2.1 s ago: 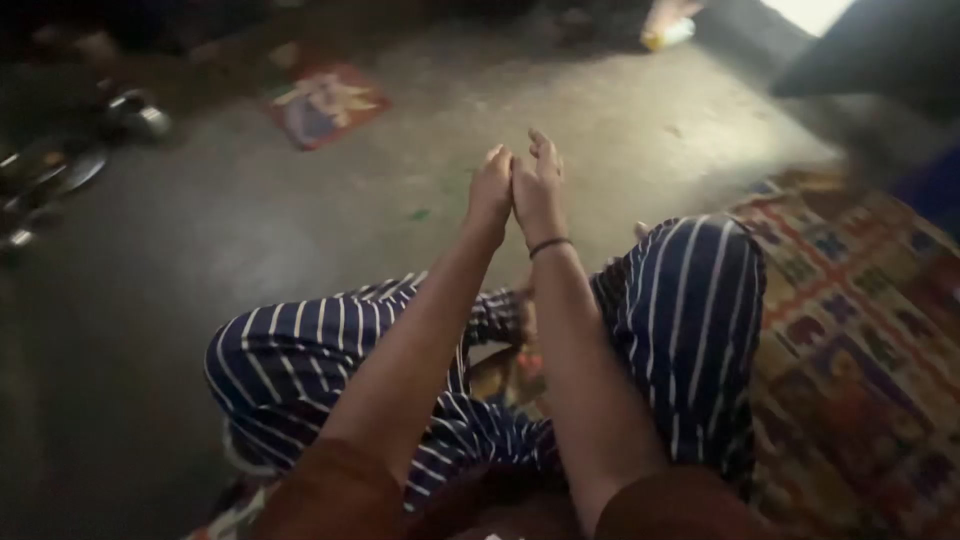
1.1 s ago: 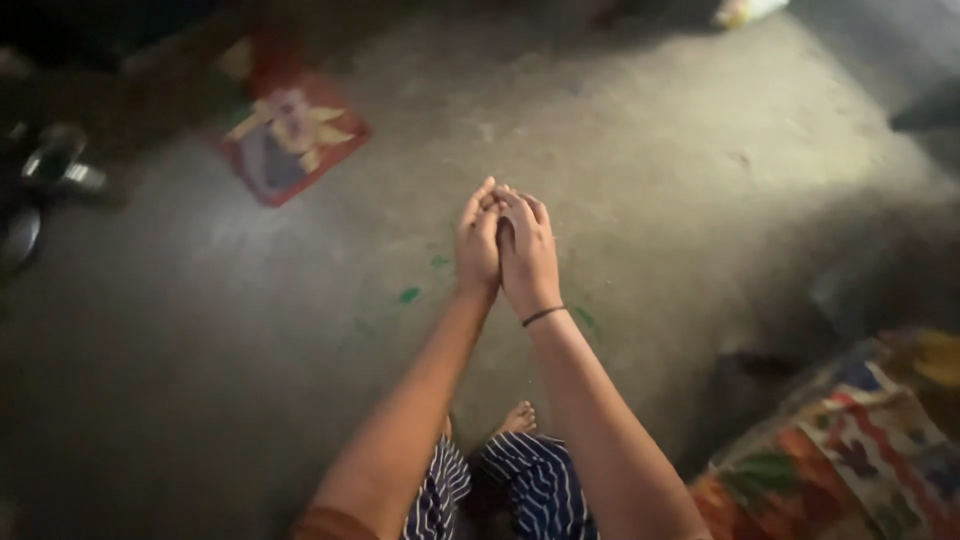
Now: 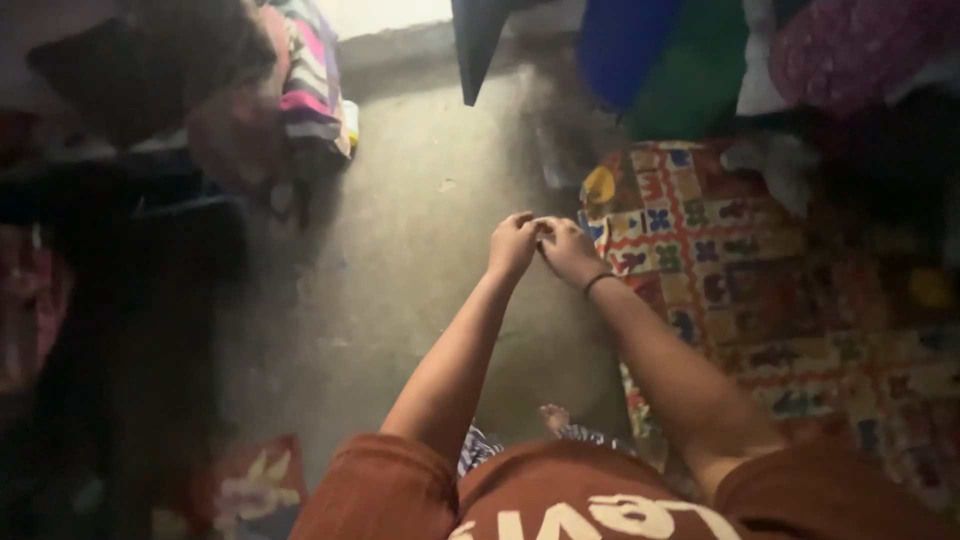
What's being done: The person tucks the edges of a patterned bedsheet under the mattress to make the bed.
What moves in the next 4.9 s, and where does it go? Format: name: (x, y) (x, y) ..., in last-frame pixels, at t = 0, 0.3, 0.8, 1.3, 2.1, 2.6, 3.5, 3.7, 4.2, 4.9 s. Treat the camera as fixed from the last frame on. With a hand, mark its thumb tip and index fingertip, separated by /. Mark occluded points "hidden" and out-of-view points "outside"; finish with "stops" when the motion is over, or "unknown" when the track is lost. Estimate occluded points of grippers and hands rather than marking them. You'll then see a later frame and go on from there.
colorful patterned bedsheet: (773, 315) (773, 315) (773, 315) (773, 315) (713, 302) (698, 303) stops
left hand: (530, 216)/(527, 207) (524, 202)/(528, 194) (570, 176)/(570, 180) (598, 187)/(598, 191) (613, 225)/(626, 210) (599, 227)/(607, 220) (588, 223)/(595, 218) (586, 218)/(589, 218) (586, 215)/(590, 215) (591, 235)/(595, 232)
right hand: (539, 232)/(537, 217) (546, 229)/(548, 213) (613, 232)/(617, 224) (623, 231)/(630, 236) (616, 255)/(637, 256) (604, 256)/(618, 254) (600, 259)/(604, 261) (605, 262)/(607, 263) stops

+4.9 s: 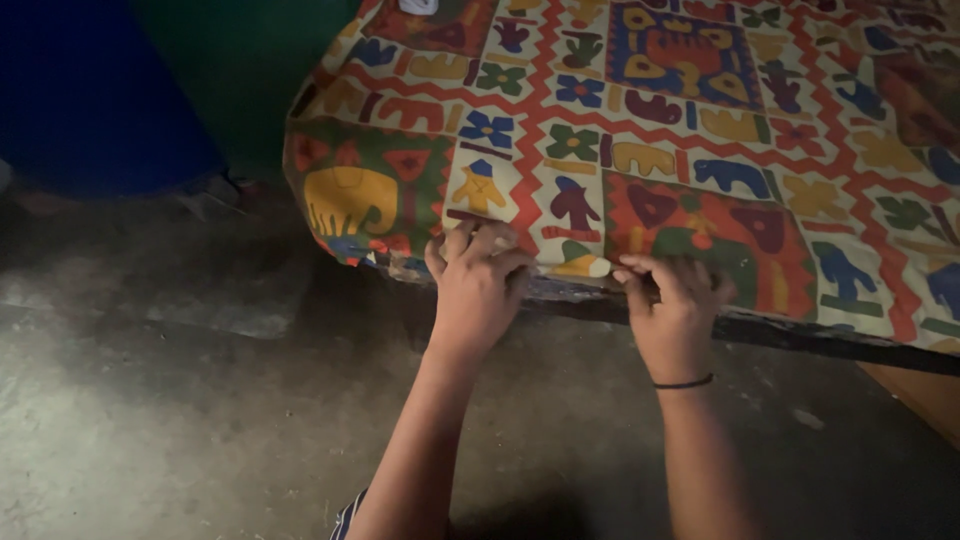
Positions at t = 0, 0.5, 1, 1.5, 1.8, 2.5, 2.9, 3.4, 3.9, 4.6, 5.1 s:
colorful patterned bedsheet: (705, 147) (710, 148) (715, 147) (722, 151) (717, 154) (707, 152) (672, 150) (653, 158) (660, 152) (666, 149) (658, 143)
left hand: (526, 277)/(528, 263) (519, 275)/(527, 264) (571, 284)/(572, 268) (581, 296)/(584, 274) (591, 293)/(592, 278) (427, 255)/(429, 230) (432, 254)/(431, 232) (426, 251)/(432, 245) (429, 247)/(431, 240) (426, 253)/(426, 242) (447, 263)/(441, 247)
right hand: (621, 272)/(628, 262) (640, 295)/(652, 278) (664, 272)/(668, 266) (682, 306)/(693, 284) (671, 304)/(680, 296) (599, 288)/(607, 266) (573, 280)/(579, 256) (568, 285)/(579, 276) (557, 286)/(570, 271) (553, 282)/(561, 261) (541, 280)/(548, 265)

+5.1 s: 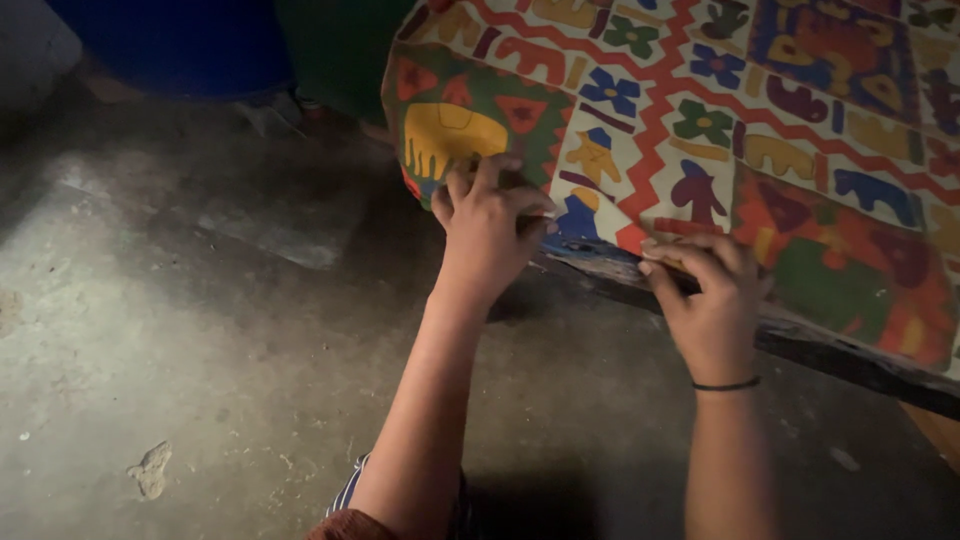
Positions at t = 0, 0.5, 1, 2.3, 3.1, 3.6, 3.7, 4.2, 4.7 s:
colorful patterned bedsheet: (802, 143) (789, 148) (799, 140) (856, 151) (882, 165) (883, 158) (882, 159) (886, 161) (872, 158)
left hand: (547, 232)/(547, 213) (527, 223)/(539, 211) (516, 186)/(486, 178) (580, 255)/(588, 226) (657, 279)/(670, 255) (662, 276)/(681, 275) (654, 286)/(683, 273) (597, 247)/(602, 212) (590, 224)/(597, 218)
right hand: (642, 269)/(655, 254) (647, 265)/(651, 259) (641, 269)/(644, 266) (668, 273)/(679, 268) (731, 308)/(753, 292) (733, 305)/(744, 304) (729, 309)/(741, 308) (696, 296)/(718, 273) (724, 263)/(728, 262)

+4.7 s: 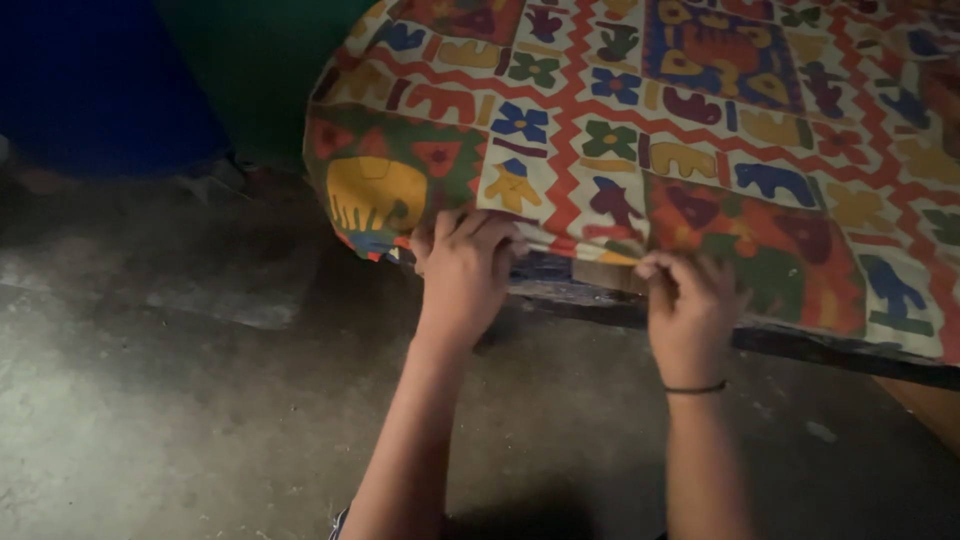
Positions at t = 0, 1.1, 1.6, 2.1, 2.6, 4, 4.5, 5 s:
colorful patterned bedsheet: (742, 154) (844, 146) (865, 133) (884, 117) (833, 72) (865, 85) (912, 86) (907, 134)
left hand: (510, 250)/(515, 243) (494, 234)/(489, 207) (524, 236)/(494, 210) (481, 198)/(480, 165) (529, 67)/(526, 66) (604, 187)/(595, 171) (655, 241)/(660, 215) (678, 325)/(666, 273)
right hand: (644, 266)/(647, 264) (632, 256)/(648, 231) (634, 239)/(641, 224) (679, 209)/(669, 181) (674, 131)/(677, 123) (638, 192)/(646, 184) (691, 291)/(687, 240) (859, 360)/(893, 369)

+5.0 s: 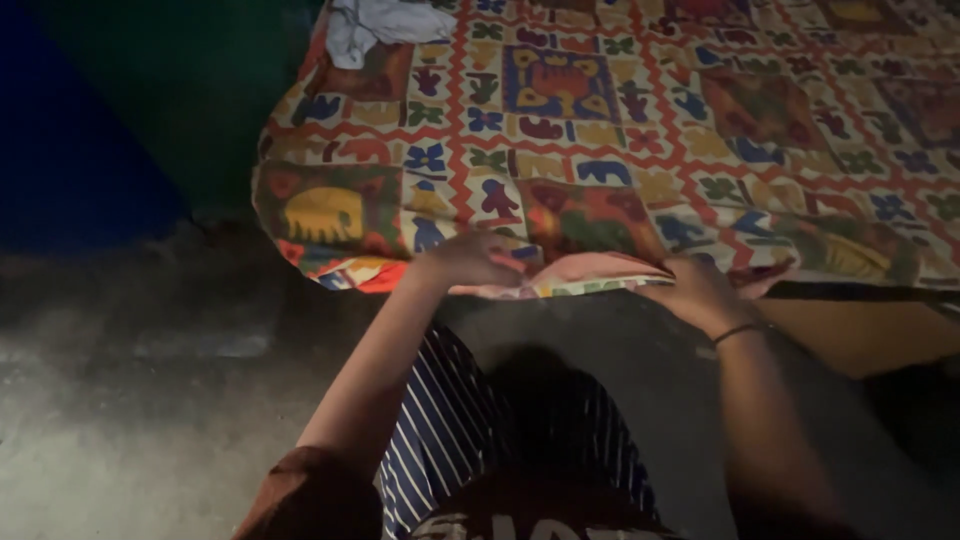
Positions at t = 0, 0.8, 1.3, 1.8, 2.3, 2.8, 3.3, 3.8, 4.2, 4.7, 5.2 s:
colorful patterned bedsheet: (622, 147) (618, 160) (593, 160) (589, 152) (589, 154) (593, 156) stops
left hand: (516, 282)/(513, 251) (467, 309)/(449, 332) (322, 272)/(332, 283) (281, 310)/(297, 298) (302, 284)/(303, 281) (318, 296)/(298, 304) (325, 263)/(308, 251) (388, 259)/(360, 237) (388, 257)/(386, 241) (384, 226)/(381, 221) (395, 249)/(386, 206)
right hand: (634, 285)/(664, 288) (584, 352)/(604, 358) (465, 276)/(460, 239) (453, 270)/(446, 241) (454, 270)/(449, 246) (453, 273)/(449, 243) (469, 263)/(465, 251) (472, 270)/(460, 270) (469, 269)/(463, 264) (463, 271)/(454, 265) (448, 281)/(439, 263)

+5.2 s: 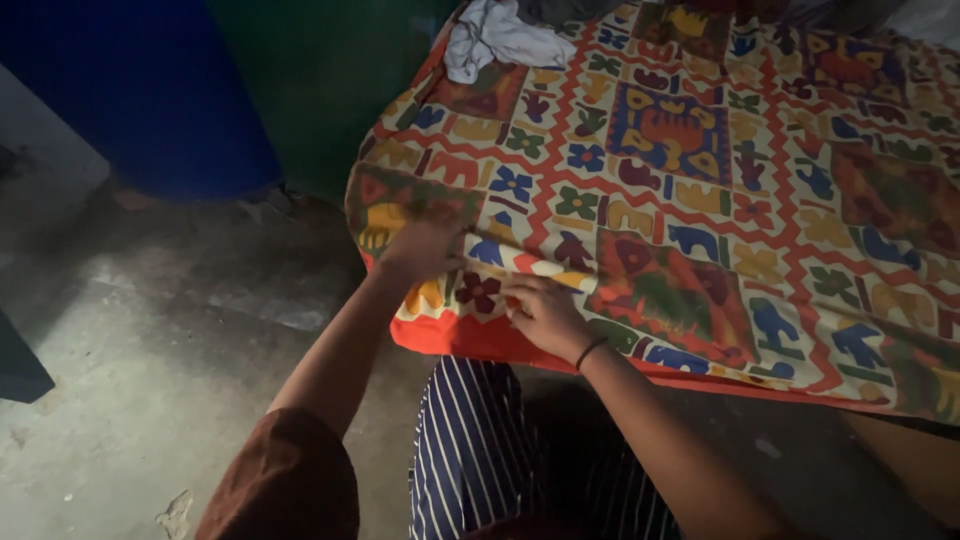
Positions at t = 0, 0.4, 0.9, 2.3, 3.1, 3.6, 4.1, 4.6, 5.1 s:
colorful patterned bedsheet: (699, 218) (697, 214) (689, 212) (680, 212) (690, 214) (694, 213) (694, 225) (687, 229) (687, 228)
left hand: (464, 268)/(465, 223) (459, 257)/(460, 230) (457, 225)/(472, 197) (380, 220)/(386, 221) (379, 229)/(416, 228) (374, 234)/(387, 244) (355, 218)/(375, 219) (367, 195)/(377, 209) (371, 218)/(372, 225)
right hand: (509, 312)/(504, 292) (510, 326)/(505, 282) (487, 291)/(477, 263) (442, 256)/(439, 243) (561, 244)/(546, 242) (544, 265)/(523, 254) (483, 280)/(490, 261) (485, 290)/(488, 269) (477, 246)/(478, 245)

